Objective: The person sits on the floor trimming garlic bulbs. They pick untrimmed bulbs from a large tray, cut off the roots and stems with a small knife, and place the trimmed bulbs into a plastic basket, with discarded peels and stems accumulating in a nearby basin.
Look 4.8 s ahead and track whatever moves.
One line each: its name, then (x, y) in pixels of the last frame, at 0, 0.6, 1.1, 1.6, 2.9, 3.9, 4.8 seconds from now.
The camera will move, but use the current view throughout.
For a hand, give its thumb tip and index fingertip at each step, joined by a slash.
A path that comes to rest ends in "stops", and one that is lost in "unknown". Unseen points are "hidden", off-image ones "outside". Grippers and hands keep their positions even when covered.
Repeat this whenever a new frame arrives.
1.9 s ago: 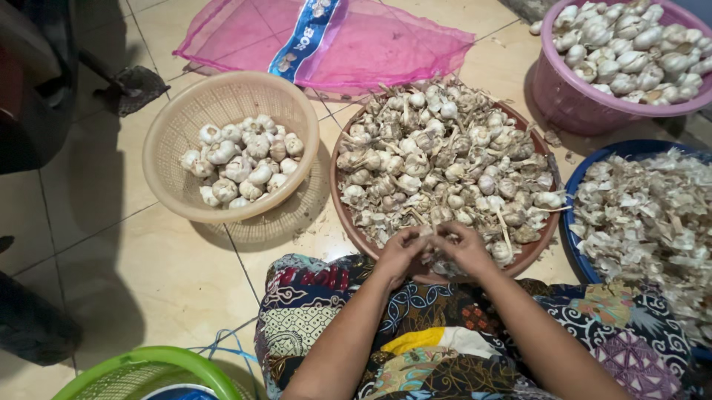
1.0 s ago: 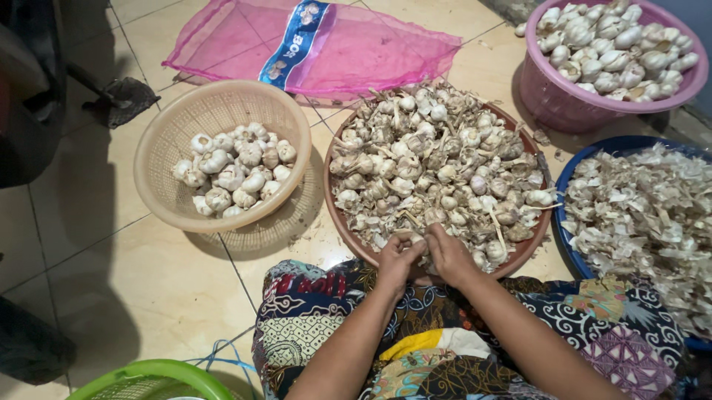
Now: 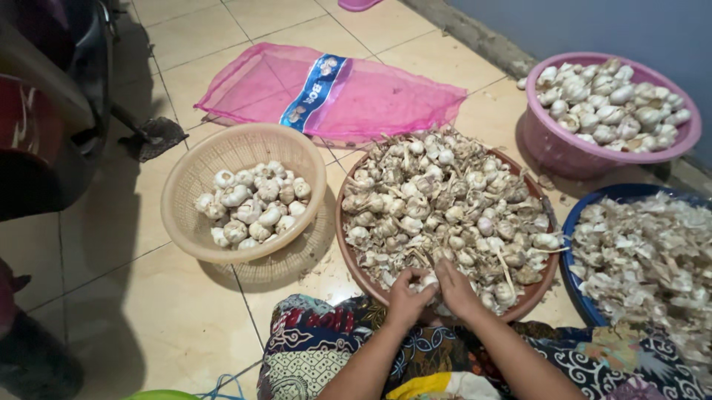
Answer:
small knife with green handle: (443, 267) (459, 270) (459, 272) (451, 266) (446, 268) (446, 262) hidden
left hand: (436, 286)/(428, 274) (431, 282)/(431, 263) (423, 281)/(422, 263) (432, 288)/(429, 266) (435, 294)/(419, 268) (436, 295)/(424, 276) (418, 284)/(420, 280)
right hand: (435, 260)/(435, 252) (437, 262)/(439, 267) (437, 272)/(437, 272) (446, 266)/(446, 254) (429, 281)/(433, 278) (428, 268)/(436, 268) (454, 271)/(459, 268)

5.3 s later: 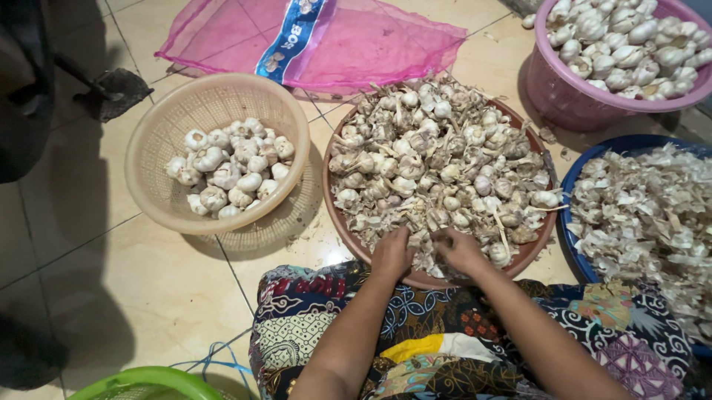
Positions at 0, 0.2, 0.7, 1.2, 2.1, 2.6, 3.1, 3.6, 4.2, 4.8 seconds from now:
small knife with green handle: hidden (427, 241) (449, 227) (431, 238) (462, 235) (440, 232) (447, 227) (448, 229) (443, 236) (443, 233)
white garlic bulb: (412, 244) (413, 247) (419, 231) (415, 239) (417, 232) (410, 234) (416, 240) (414, 235) (416, 242) (420, 241)
left hand: (415, 247)/(407, 233) (420, 255)/(409, 229) (415, 226)/(416, 219) (421, 236)/(413, 232) (427, 237)/(424, 221) (410, 227)/(412, 230) (412, 234)/(408, 229) (416, 234)/(412, 229) (413, 233)/(413, 233) (431, 256)/(419, 232)
right hand: (431, 244)/(431, 233) (415, 249)/(422, 236) (434, 219)/(432, 214) (430, 237)/(427, 230) (448, 213)/(444, 206) (424, 230)/(423, 230) (431, 227)/(431, 236) (429, 226)/(430, 223) (429, 229)/(426, 229) (426, 241)/(432, 240)

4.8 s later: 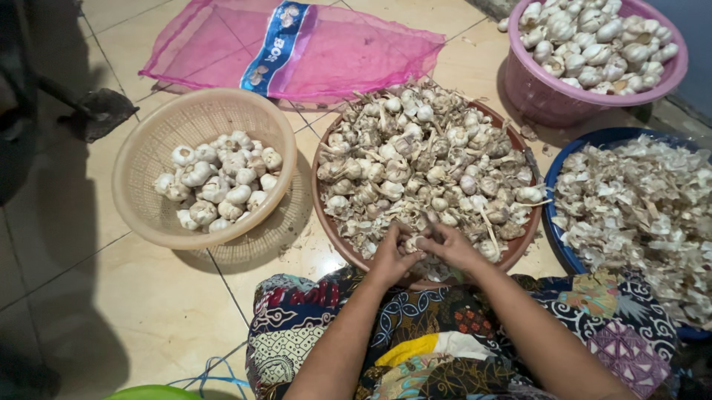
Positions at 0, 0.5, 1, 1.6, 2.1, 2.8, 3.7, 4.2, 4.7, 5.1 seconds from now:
small knife with green handle: (434, 233) (447, 231) (434, 232) (418, 237) (412, 243) (410, 241) (403, 242) (400, 238) (428, 225) (438, 201)
white garlic bulb: (412, 242) (413, 234) (408, 228) (399, 236) (398, 242) (392, 242) (394, 243) (394, 241) (306, 171) hidden
left hand: (423, 256)/(410, 234) (413, 243)/(406, 225) (411, 238)/(399, 220) (396, 226)/(401, 222) (386, 226)/(403, 231) (380, 224)/(397, 241) (379, 227)/(390, 232) (379, 226)/(389, 232) (298, 176)/(289, 167) (360, 206)/(353, 201)
right hand: (418, 242)/(423, 241) (429, 235)/(425, 231) (429, 222)/(419, 217) (421, 243)/(414, 223) (413, 249)/(402, 233) (415, 253)/(406, 231) (407, 248)/(397, 234) (409, 247)/(399, 233) (424, 225)/(416, 219) (428, 207)/(432, 195)

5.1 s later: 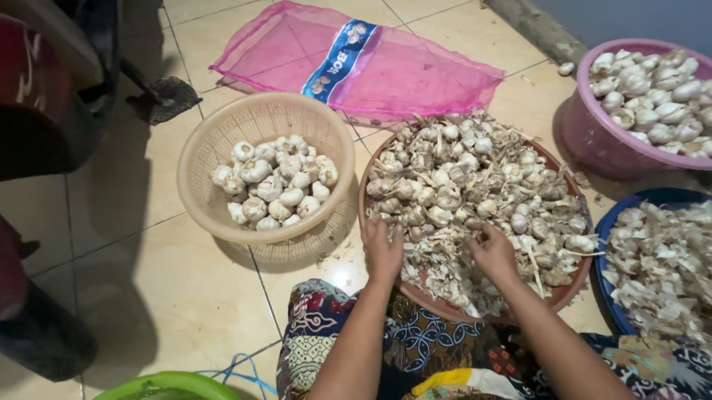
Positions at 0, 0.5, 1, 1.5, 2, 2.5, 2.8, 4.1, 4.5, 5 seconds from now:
small knife with green handle: (478, 236) (472, 203) (477, 206) (438, 225) (435, 231) (438, 239) (441, 240) (452, 252) (450, 244) (470, 246)
white garlic bulb: hidden hidden (413, 220) (420, 231) (414, 230) (417, 237) (422, 240) (425, 254) (429, 256) (440, 254)
left hand: (400, 228)/(394, 222) (410, 234)/(410, 227) (419, 228)/(420, 223) (412, 216)/(419, 211) (412, 228)/(410, 220) (426, 242)/(412, 226) (433, 248)/(417, 225) (418, 241)/(423, 237) (420, 243)/(426, 243) (435, 252)/(432, 243)
right hand: (467, 240)/(472, 229) (470, 205)/(456, 192) (469, 209)/(463, 200) (432, 231)/(431, 217) (436, 238)/(431, 223) (432, 237)/(431, 237) (434, 235)/(430, 241) (441, 256)/(440, 252) (437, 249)/(439, 243) (458, 247)/(450, 239)

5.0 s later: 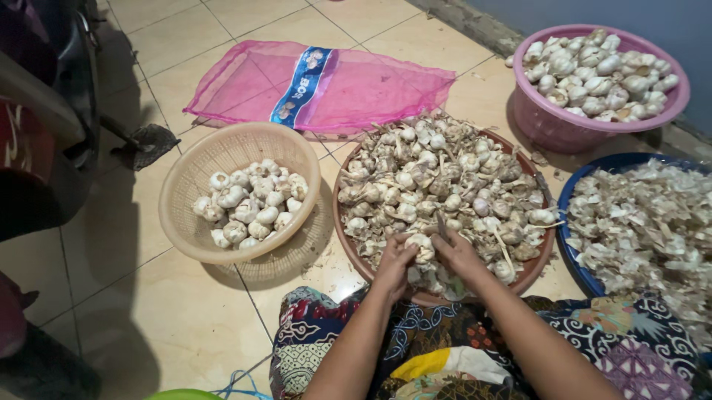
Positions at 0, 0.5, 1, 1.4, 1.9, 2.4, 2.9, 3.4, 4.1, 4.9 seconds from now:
small knife with green handle: (443, 233) (437, 235) (431, 239) (429, 245) (451, 238) (440, 246) (437, 247) (422, 253) (439, 248) (420, 252)
white garlic bulb: (419, 247) (413, 250) (412, 247) (409, 248) (408, 250) (410, 254) (408, 249) (400, 248) (408, 253) (406, 266)
left hand: (414, 245)/(411, 238) (405, 233)/(405, 237) (417, 256)/(406, 237) (418, 256)/(407, 240) (416, 259)/(406, 241) (415, 257)/(409, 248) (412, 256)/(404, 247) (406, 252)/(393, 242) (413, 258)/(403, 245) (406, 250)/(402, 252)
right hand: (431, 236)/(425, 230) (430, 243)/(423, 237) (436, 246)/(427, 235) (432, 254)/(420, 239) (444, 234)/(440, 222) (437, 248)/(428, 237) (437, 251)/(426, 238) (426, 263)/(414, 245) (426, 256)/(429, 235) (409, 255)/(412, 257)

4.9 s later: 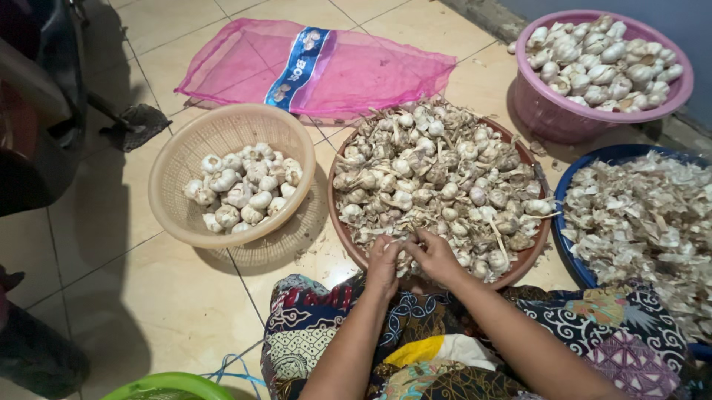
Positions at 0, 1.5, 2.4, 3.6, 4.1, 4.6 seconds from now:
small knife with green handle: (415, 240) (420, 239) (415, 238) (419, 212) (414, 204) (421, 202)
white garlic bulb: (400, 253) (406, 253) (379, 254) hidden hidden hidden
left hand: (400, 238)/(397, 240) (398, 237)/(402, 241) (375, 237)/(368, 239) unknown
right hand: (404, 243)/(407, 245) (406, 242)/(412, 243) (403, 237)/(407, 234) (402, 214)/(401, 200) (409, 207)/(410, 201) (413, 204)/(419, 200)

